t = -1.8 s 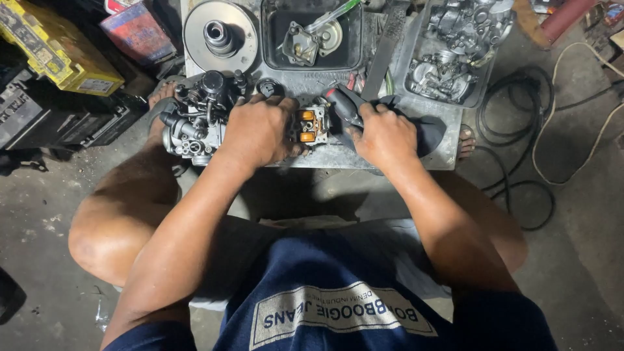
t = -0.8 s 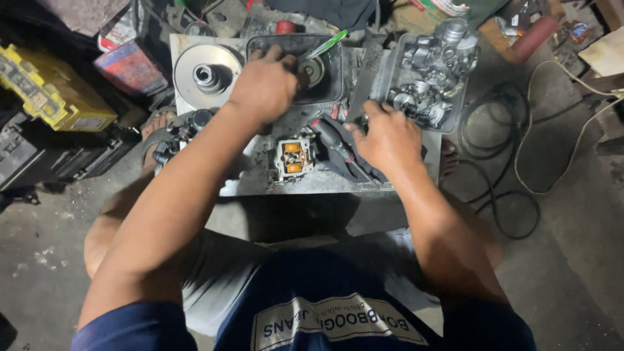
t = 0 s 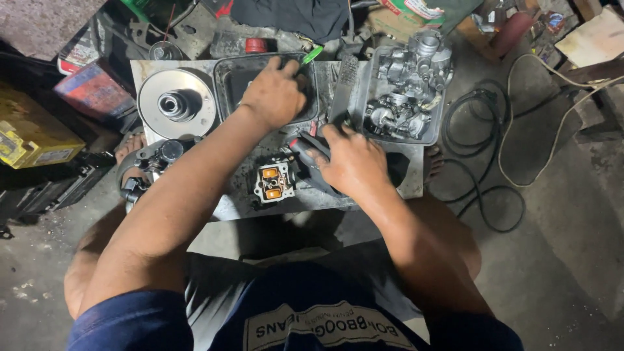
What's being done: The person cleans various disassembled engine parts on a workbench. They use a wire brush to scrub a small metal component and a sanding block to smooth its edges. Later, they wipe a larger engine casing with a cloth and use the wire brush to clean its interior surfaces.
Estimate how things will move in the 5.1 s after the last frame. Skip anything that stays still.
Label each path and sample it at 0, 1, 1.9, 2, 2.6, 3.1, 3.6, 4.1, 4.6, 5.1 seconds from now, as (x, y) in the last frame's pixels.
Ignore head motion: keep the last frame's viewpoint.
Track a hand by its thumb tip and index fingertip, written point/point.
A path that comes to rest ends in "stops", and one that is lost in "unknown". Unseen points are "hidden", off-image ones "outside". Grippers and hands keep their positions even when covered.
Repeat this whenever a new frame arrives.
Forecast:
small brass carburetor jet: hidden hidden (265, 83) (267, 84) (231, 80) (237, 79) (244, 75) (259, 83) (270, 82) (268, 86)
toothbrush with clear and green handle: (310, 57) (310, 57) (310, 57) (310, 57) (278, 47) (279, 46) (326, 68) (331, 74) (319, 91) (312, 95)
left hand: (303, 103)/(280, 110) (291, 97)/(289, 106) (270, 99)/(270, 75) (274, 100)/(272, 74) (236, 94)/(237, 72) (242, 92)/(240, 75) (248, 90)/(246, 70) (260, 112)/(262, 66) (266, 112)/(260, 86) (273, 114)/(266, 83)
right hand: (312, 153)/(327, 138) (314, 159)/(326, 137) (315, 93)/(329, 84) (315, 93)/(326, 73) (297, 77)/(276, 53) (300, 80)/(290, 68) (336, 98)/(326, 74) (334, 105)/(332, 93) (323, 106)/(315, 101) (317, 110)/(309, 104)

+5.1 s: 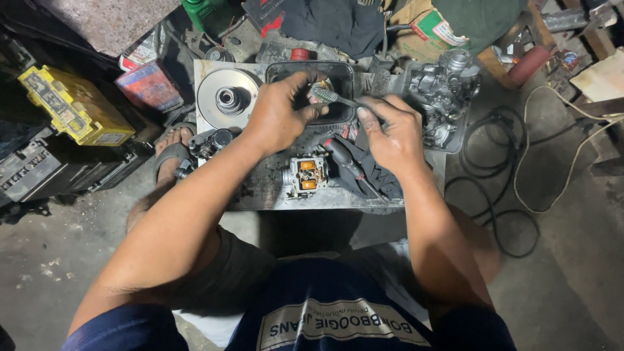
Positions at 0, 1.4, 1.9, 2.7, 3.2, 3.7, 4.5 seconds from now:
small brass carburetor jet: (320, 86) (337, 101) (340, 103) (343, 95) (342, 92) (325, 87) (313, 80)
toothbrush with clear and green handle: (349, 102) (383, 71) (387, 83) (382, 90) (371, 88) (348, 93) (353, 86)
left hand: (322, 111)/(319, 83) (332, 123)/(336, 83) (332, 113)/(338, 93) (338, 104)/(337, 96) (336, 106)/(337, 95) (322, 94)/(327, 87) (308, 91)/(313, 86)
right hand: (364, 108)/(358, 102) (375, 95)/(370, 88) (356, 109)/(354, 101) (352, 115)/(353, 102) (349, 104)/(346, 102) (363, 100)/(363, 113) (366, 97)/(363, 91)

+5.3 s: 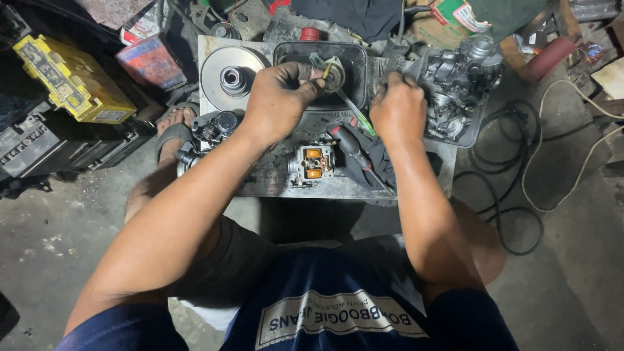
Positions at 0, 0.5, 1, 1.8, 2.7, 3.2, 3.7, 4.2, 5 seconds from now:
long flat dark sanding block: (392, 68) (391, 76) (395, 74) (402, 55) (367, 102) (371, 113) (376, 110) (385, 100) (370, 107)
left hand: (325, 84)/(325, 79) (326, 88)/(328, 84) (328, 92)/(332, 88) (332, 89)/(339, 82) (358, 113)/(355, 114) (357, 119)/(358, 107) (364, 119)/(365, 115) (356, 113)/(359, 100) (351, 117)/(358, 81)
right hand: (386, 93)/(387, 85) (392, 113)/(385, 104) (376, 115)/(391, 83) (429, 93)/(414, 69) (383, 97)/(385, 98) (383, 103)/(386, 104) (394, 104)/(391, 105) (403, 93)/(398, 97) (382, 95)/(380, 99)

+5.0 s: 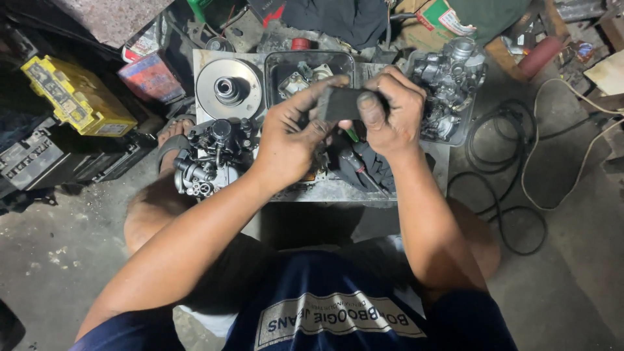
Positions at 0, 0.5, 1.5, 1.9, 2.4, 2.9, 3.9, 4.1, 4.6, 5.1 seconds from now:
long flat dark sanding block: (345, 103) (341, 104) (361, 94) (361, 96) (359, 97) (352, 111) (354, 109) (363, 97) (353, 104) (351, 105)
left hand: (335, 116)/(340, 83) (345, 118)/(345, 88) (334, 114)/(340, 84) (328, 112)/(333, 83) (331, 115)/(338, 86) (341, 120)/(350, 98) (350, 122)/(354, 103) (332, 118)/(335, 91) (337, 123)/(339, 89) (346, 127)/(347, 90)
right hand: (363, 94)/(364, 99) (358, 96)/(362, 97) (379, 92)/(377, 91) (381, 89)/(378, 94) (377, 88)/(376, 94) (366, 99)/(367, 102) (372, 98)/(366, 97) (382, 89)/(378, 91) (370, 95)/(367, 96) (373, 98)/(366, 93)

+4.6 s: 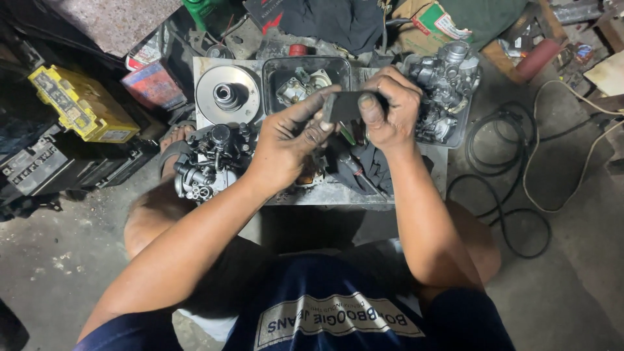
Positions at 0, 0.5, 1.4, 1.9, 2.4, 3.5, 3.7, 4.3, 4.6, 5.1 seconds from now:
long flat dark sanding block: (346, 106) (345, 108) (354, 97) (359, 88) (379, 80) (341, 105) (353, 87) (352, 82) (357, 92) (364, 79)
left hand: (330, 125)/(332, 92) (339, 129)/(339, 92) (335, 122)/(337, 86) (325, 118)/(328, 82) (325, 120)/(334, 89) (329, 119)/(336, 116) (315, 103)/(321, 96) (315, 103)/(320, 91) (326, 105)/(327, 93) (321, 108)/(327, 99)
right hand: (362, 97)/(361, 98) (365, 100)/(359, 95) (377, 91)/(373, 93) (383, 86)/(381, 90) (399, 78)/(394, 87) (360, 98)/(357, 94) (372, 80)/(374, 93) (373, 77)/(374, 92) (380, 81)/(369, 98) (389, 75)/(383, 85)

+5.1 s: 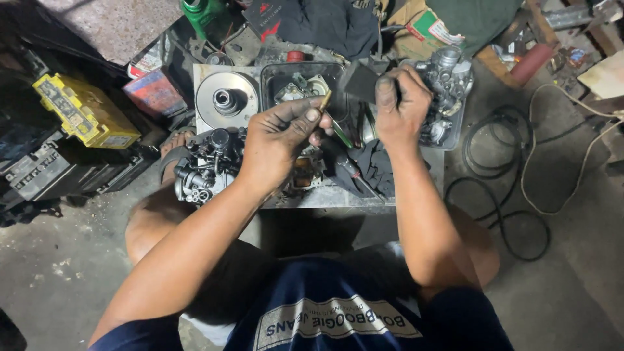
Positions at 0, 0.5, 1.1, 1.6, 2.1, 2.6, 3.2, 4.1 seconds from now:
small brass carburetor jet: (325, 100) (321, 94) (325, 109) (336, 117) (334, 123) (344, 130) (395, 171) (406, 183)
long flat dark sanding block: (362, 82) (359, 85) (369, 78) (360, 98) (364, 106) stops
left hand: (320, 110)/(326, 100) (315, 104)/(323, 92) (324, 114)/(331, 103) (329, 125)/(329, 108) (329, 132)/(324, 108) (336, 135)/(334, 123) (387, 174)/(384, 163) (396, 181)/(394, 175)
right hand: (386, 78)/(380, 88) (382, 78)/(380, 91) (371, 120)/(394, 90) (367, 134)/(371, 112) (362, 99)/(363, 92) (358, 116)/(356, 113) (428, 153)/(430, 146) (421, 187)/(420, 184)

